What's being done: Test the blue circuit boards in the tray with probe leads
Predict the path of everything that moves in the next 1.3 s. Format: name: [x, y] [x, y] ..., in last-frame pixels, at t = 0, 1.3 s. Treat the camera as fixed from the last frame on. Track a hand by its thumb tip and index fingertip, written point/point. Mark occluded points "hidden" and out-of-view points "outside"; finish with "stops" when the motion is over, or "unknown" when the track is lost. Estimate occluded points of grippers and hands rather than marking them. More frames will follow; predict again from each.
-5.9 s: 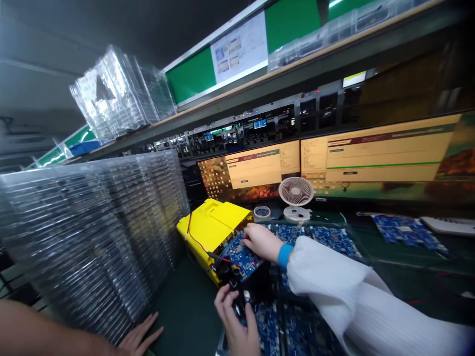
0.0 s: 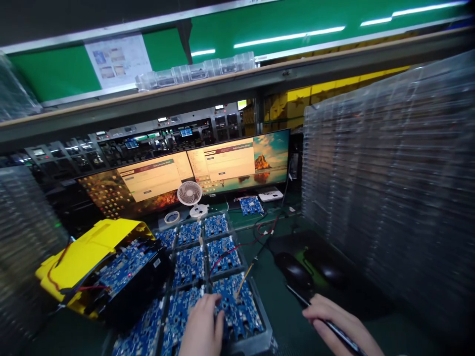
left hand: [219, 308]/[223, 298] [236, 297]/[238, 302]

